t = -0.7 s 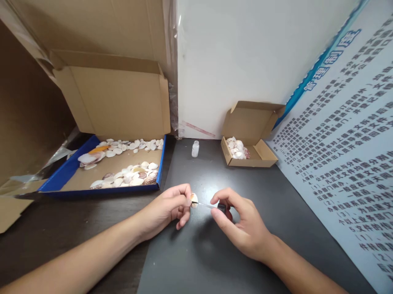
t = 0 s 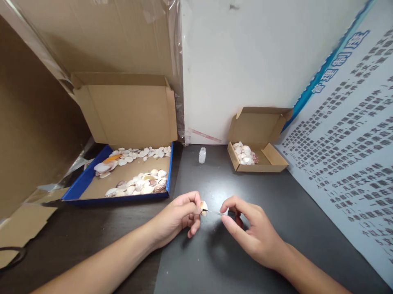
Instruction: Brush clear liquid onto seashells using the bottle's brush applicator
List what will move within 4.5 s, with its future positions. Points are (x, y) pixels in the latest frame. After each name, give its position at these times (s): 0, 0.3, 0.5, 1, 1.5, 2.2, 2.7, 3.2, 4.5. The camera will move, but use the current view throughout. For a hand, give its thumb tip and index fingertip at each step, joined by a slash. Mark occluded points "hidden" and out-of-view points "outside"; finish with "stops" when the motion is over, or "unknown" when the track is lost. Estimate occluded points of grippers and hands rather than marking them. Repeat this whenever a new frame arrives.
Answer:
small white and orange seashell: (203, 207) (204, 209) (203, 207) (194, 194) (194, 198) (195, 196) stops
brush applicator with black cap: (221, 213) (223, 210) (223, 206) (212, 192) (212, 194) (210, 199) (218, 201) stops
left hand: (203, 211)/(199, 211) (204, 214)/(198, 209) (201, 211)/(196, 207) (192, 198)/(188, 195) (192, 202)/(189, 197) (193, 200)/(189, 197) (193, 201)/(188, 197) (193, 199)/(188, 197) (195, 199)/(189, 196)
right hand: (223, 218)/(222, 220) (225, 208)/(223, 205) (223, 206)/(221, 203) (213, 190)/(213, 190) (213, 189)/(213, 192) (211, 198)/(215, 197) (216, 200)/(223, 201) (218, 200)/(224, 203) (221, 200)/(221, 203)

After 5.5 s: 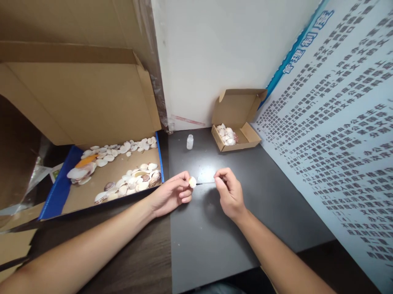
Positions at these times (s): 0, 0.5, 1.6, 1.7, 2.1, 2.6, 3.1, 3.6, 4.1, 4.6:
right hand: (216, 179)/(216, 182) (216, 178)/(214, 181) (209, 183)/(213, 180) (210, 183)/(210, 181) (208, 185)/(211, 182) (208, 185)/(210, 181) (208, 181)/(210, 180) stops

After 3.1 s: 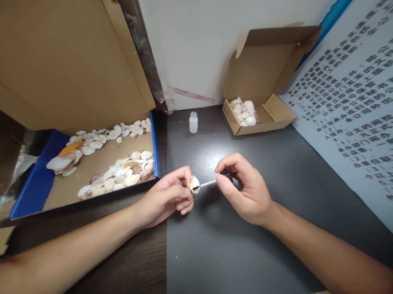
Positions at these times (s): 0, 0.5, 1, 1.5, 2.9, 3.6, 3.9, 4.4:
left hand: (195, 194)/(189, 190) (195, 193)/(189, 189) (195, 191)/(189, 188) (194, 192)/(190, 190) (199, 183)/(194, 188) stops
right hand: (216, 178)/(218, 177) (216, 178)/(219, 176) (219, 178)/(221, 182) (218, 176)/(223, 181) (216, 176)/(221, 175) (217, 173)/(221, 174) (219, 173)/(219, 174) (220, 170)/(219, 172)

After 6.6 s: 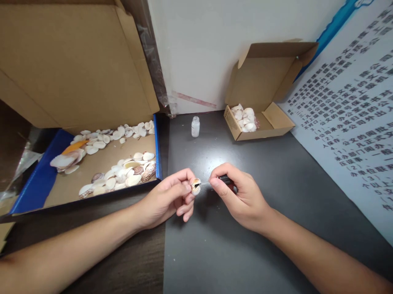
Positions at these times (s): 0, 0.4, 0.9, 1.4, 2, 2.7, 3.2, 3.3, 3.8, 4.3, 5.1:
right hand: (211, 180)/(212, 187) (218, 177)/(211, 183) (212, 180)/(207, 184) (212, 177)/(210, 183) (218, 180)/(217, 190) (217, 182)/(216, 193) (218, 180)/(217, 190) (218, 180)/(217, 190) (218, 182)/(218, 192) stops

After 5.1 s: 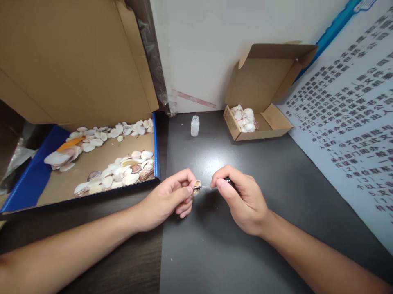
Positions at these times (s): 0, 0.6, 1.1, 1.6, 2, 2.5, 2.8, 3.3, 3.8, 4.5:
small white and orange seashell: (196, 187) (196, 186) (195, 186) (196, 186) (195, 188) (195, 190) (195, 190) (193, 182) (193, 182) (190, 181)
brush applicator with black cap: (216, 185) (218, 187) (219, 184) (216, 186) (216, 178) (218, 179) (216, 181) (209, 179) (210, 179) (211, 184)
left hand: (200, 187)/(193, 192) (198, 186)/(192, 191) (199, 186)/(192, 191) (198, 185)/(192, 191) (198, 186)/(192, 190) (197, 186)/(192, 192) (198, 186)/(192, 193) (196, 180)/(193, 185) (193, 183)/(191, 185) (190, 180)/(190, 181)
right hand: (217, 181)/(214, 192) (220, 180)/(216, 190) (220, 178)/(217, 189) (218, 180)/(215, 190) (215, 179)/(215, 184) (220, 175)/(217, 180) (215, 178)/(215, 186) (208, 179)/(208, 186) (209, 179)/(211, 187) (207, 181)/(222, 197)

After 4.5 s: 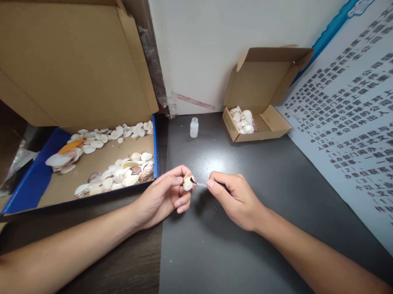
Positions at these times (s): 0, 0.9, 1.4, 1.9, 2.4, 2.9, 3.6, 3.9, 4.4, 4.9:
brush applicator with black cap: (210, 185) (202, 193) (202, 201) (207, 196) (209, 194) (210, 192) (208, 189) (211, 185) (214, 188) (211, 193)
left hand: (189, 181)/(189, 183) (185, 170)/(193, 180) (186, 169)/(194, 179) (187, 170)/(193, 181) (187, 171)/(194, 180) (187, 173)/(194, 179) (188, 176)/(187, 185) (189, 176)/(188, 183) (189, 179)/(187, 181) (191, 179)/(190, 180)
right hand: (206, 182)/(221, 198) (204, 207)/(201, 209) (199, 217)/(210, 219) (202, 209)/(212, 214) (204, 203)/(218, 213) (205, 198)/(216, 210) (206, 192)/(220, 208) (211, 183)/(229, 200) (208, 190)/(225, 205) (204, 197)/(226, 210)

